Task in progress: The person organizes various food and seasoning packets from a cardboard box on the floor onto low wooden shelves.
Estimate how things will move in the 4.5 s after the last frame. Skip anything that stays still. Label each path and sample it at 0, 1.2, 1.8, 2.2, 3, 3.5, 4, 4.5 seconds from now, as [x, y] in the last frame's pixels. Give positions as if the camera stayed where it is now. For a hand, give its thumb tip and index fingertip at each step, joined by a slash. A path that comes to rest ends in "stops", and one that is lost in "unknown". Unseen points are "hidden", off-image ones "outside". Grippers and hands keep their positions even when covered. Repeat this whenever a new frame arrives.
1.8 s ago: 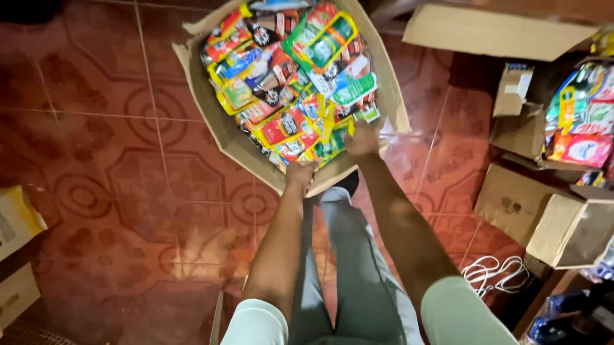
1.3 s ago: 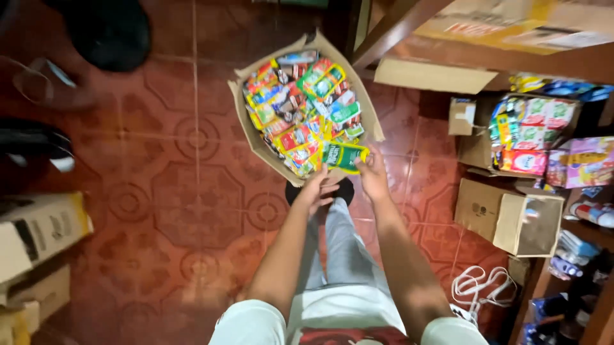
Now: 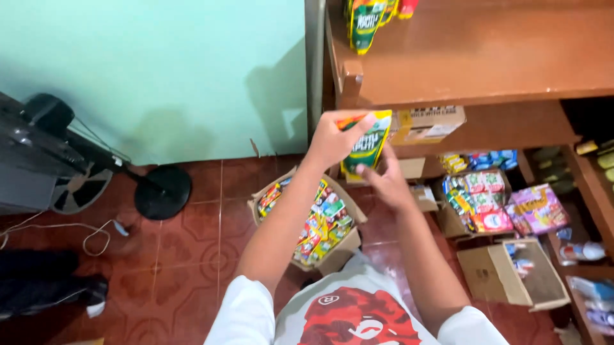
green Datu Puti pouch: [365, 145] [359, 28] [361, 24] [362, 27] [364, 46] stops
left hand: [371, 120]/[374, 117] [341, 59]/[333, 28] [349, 54]/[335, 26] [349, 57]/[336, 22] [275, 204]/[281, 207] [275, 253]/[280, 255] [284, 244]/[284, 241] [290, 248]/[291, 247]
right hand: [356, 169]/[365, 142] [358, 53]/[368, 38] [360, 50]/[369, 35] [362, 51]/[371, 38] [340, 183]/[336, 184] [329, 239]/[327, 242] [302, 240]/[302, 239] [296, 234]/[301, 233]

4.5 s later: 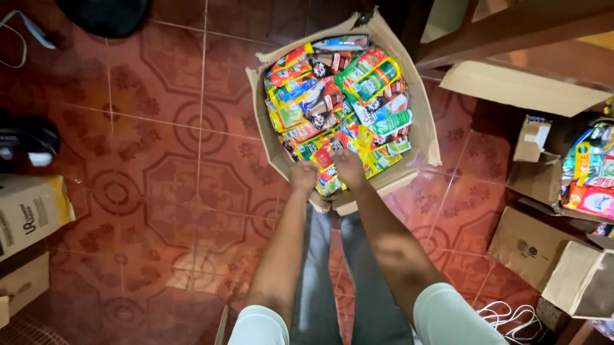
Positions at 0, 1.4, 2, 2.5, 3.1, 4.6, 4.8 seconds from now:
red Datu Puti pouch: [328, 152] [408, 245] outside hidden hidden hidden hidden
left hand: [315, 169]/[317, 168] [423, 341]/[440, 292] outside unknown
right hand: [331, 154]/[336, 151] [442, 263]/[427, 234] unknown

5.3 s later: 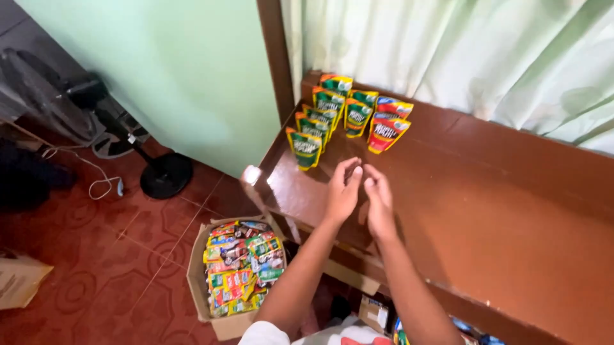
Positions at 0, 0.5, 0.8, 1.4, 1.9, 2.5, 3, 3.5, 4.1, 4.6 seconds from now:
red Datu Puti pouch: hidden hidden hidden hidden [241, 291] [241, 291] [241, 291] [244, 265] [250, 276] [224, 290]
left hand: [360, 170]/[357, 162] [282, 264]/[288, 238] [227, 308]/[243, 302] outside outside [230, 310]/[232, 308] [241, 288]/[241, 280] [233, 277]/[227, 269] [234, 281]/[235, 284] [202, 292]/[207, 293]
right hand: [370, 178]/[368, 167] [298, 246]/[292, 225] [276, 257]/[272, 242] [230, 312]/[229, 338] [249, 312]/[244, 325] [249, 304]/[248, 300] [239, 265]/[237, 262] [249, 274]/[252, 270] [249, 274]/[255, 275] [231, 290]/[232, 287]

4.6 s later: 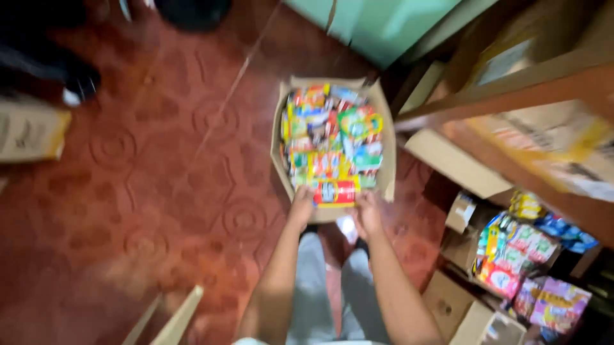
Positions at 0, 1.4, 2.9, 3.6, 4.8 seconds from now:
red Datu Puti pouch: [334, 192] [586, 334] outside outside outside
left hand: [312, 191]/[316, 193] outside outside outside outside
right hand: [357, 196]/[357, 193] [524, 340]/[552, 309] outside outside outside

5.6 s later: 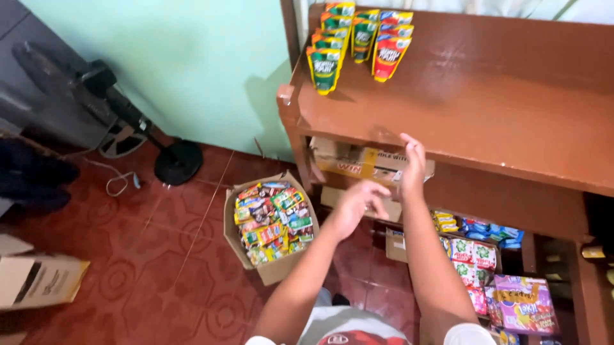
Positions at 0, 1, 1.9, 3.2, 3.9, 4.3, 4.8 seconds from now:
small green and orange Datu Puti pouch: hidden [252, 233] [252, 233] [261, 225] [253, 216] [246, 209] [265, 196]
left hand: [380, 196]/[389, 193] [188, 268]/[204, 274] [234, 258]/[237, 262] [254, 225]/[251, 226] [239, 201]/[239, 201] [235, 185]/[240, 186] [252, 170]/[265, 175]
right hand: [410, 144]/[403, 136] [292, 208]/[291, 231] [284, 235]/[280, 239] [259, 226]/[256, 212] [239, 218]/[250, 207] [225, 209]/[230, 200] [237, 208]/[243, 202]

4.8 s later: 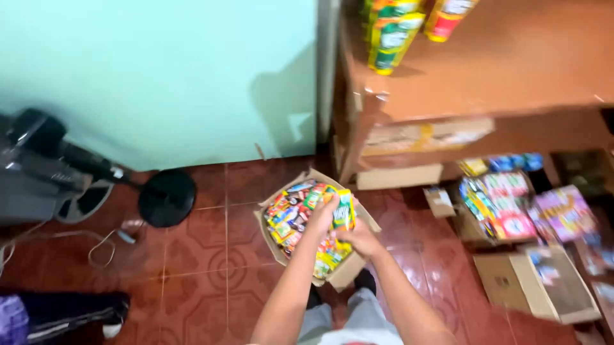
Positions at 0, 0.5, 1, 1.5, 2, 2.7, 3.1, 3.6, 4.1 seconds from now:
small green and orange Datu Puti pouch: [342, 211] [433, 191] [521, 186] [519, 143] [489, 98] [464, 59] [461, 52] [447, 21] [447, 20]
left hand: [336, 191]/[347, 192] [437, 169]/[450, 176] [543, 151]/[555, 159] [542, 115]/[549, 124] [490, 108]/[472, 96] [471, 112]/[462, 84] [488, 97]/[463, 68] [473, 73]/[451, 43] [474, 71]/[448, 39]
right hand: [334, 235]/[332, 226] [422, 209]/[422, 199] [506, 207]/[508, 189] [514, 172]/[519, 148] [482, 114]/[488, 99] [476, 67]/[492, 44] [479, 39]/[477, 32] [459, 5]/outside [457, 3]/outside

